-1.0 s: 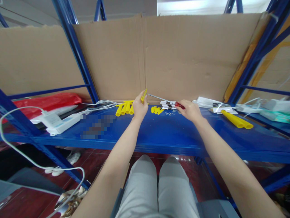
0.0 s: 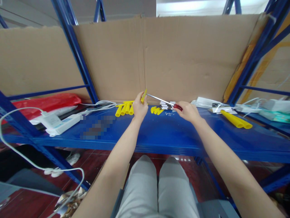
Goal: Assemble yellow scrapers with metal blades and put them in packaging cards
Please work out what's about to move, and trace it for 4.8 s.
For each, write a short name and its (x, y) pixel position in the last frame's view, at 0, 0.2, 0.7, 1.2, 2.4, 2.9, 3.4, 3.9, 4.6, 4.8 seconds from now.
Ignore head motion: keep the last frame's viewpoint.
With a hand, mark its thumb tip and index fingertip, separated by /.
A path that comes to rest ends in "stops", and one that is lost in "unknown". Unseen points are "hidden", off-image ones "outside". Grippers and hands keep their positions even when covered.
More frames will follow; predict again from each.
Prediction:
yellow T-shaped scraper: (143, 99) (143, 100) (143, 99) (143, 100) (145, 100) (136, 119) (143, 118) stops
red-handled screwdriver: (170, 104) (170, 104) (171, 103) (182, 111) (175, 117) stops
left hand: (145, 95)/(144, 92) (145, 95)/(144, 92) (146, 95)/(144, 93) (146, 95)/(144, 93) (147, 96)/(147, 93) (151, 111)/(153, 106) (154, 116)/(157, 108) (156, 117)/(157, 108) stops
right hand: (174, 107)/(175, 107) (173, 107)/(174, 107) (176, 106)/(175, 106) (185, 113)/(187, 114) (182, 118)/(178, 117) (180, 119)/(177, 115) unknown

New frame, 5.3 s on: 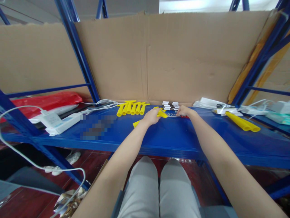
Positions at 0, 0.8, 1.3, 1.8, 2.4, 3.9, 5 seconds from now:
yellow T-shaped scraper: (147, 119) (148, 120) (148, 119) (148, 119) (148, 119) (148, 119) (161, 115)
left hand: (159, 117)/(161, 109) (160, 118)/(162, 110) (160, 119)/(164, 111) (160, 118)/(164, 109) (161, 118)/(164, 109) (161, 118)/(164, 107) (162, 119)/(168, 109)
right hand: (176, 116)/(175, 114) (162, 112)/(166, 114) (162, 115)/(164, 114) (162, 115)/(160, 110) (162, 114)/(160, 110) (162, 115)/(159, 109) (164, 111)/(164, 107)

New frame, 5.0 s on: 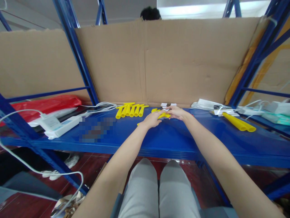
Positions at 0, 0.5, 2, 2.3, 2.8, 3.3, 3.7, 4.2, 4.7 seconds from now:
yellow T-shaped scraper: (159, 116) (159, 115) (156, 122) (156, 122) (157, 123) stops
left hand: (160, 120)/(166, 111) (160, 117)/(168, 112) (162, 115)/(158, 108) (163, 116)/(159, 108) (164, 116)/(162, 109) (164, 117)/(162, 110) (165, 118)/(164, 112) stops
right hand: (162, 112)/(162, 109) (164, 112)/(164, 107) (176, 113)/(173, 113) (176, 114)/(174, 114) (174, 114)/(174, 114) (168, 109)/(168, 112) (164, 111)/(165, 114) (164, 111)/(165, 113) (161, 112)/(164, 113)

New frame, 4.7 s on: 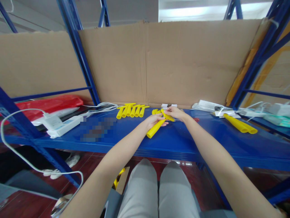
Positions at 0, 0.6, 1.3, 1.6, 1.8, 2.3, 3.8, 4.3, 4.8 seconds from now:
red-handled screwdriver: (194, 120) (194, 120) (194, 120) (194, 120) (175, 118) (177, 119) (182, 110) stops
left hand: (165, 119)/(165, 113) (166, 118)/(165, 113) (164, 116)/(163, 109) (161, 113)/(161, 107) (161, 113)/(161, 107) (160, 113)/(159, 106) (159, 114)/(158, 111) (161, 116)/(159, 111) (161, 118)/(158, 111)
right hand: (162, 113)/(165, 113) (160, 112)/(166, 114) (161, 108)/(165, 111) (175, 107)/(175, 109) (178, 116)/(179, 118) (180, 121)/(182, 120) (187, 112)/(188, 111) stops

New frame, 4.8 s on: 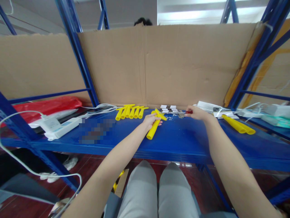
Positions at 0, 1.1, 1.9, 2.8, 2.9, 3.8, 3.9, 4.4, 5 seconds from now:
yellow T-shaped scraper: (155, 126) (153, 125) (152, 125) (147, 109) (146, 107) (143, 105) stops
red-handled screwdriver: (180, 112) (181, 112) (182, 116) (173, 108) (173, 108) stops
right hand: (185, 114)/(187, 114) (183, 116)/(186, 116) (180, 115)/(188, 121) (177, 111)/(179, 112) (176, 112)/(179, 110) (176, 109)/(176, 109) stops

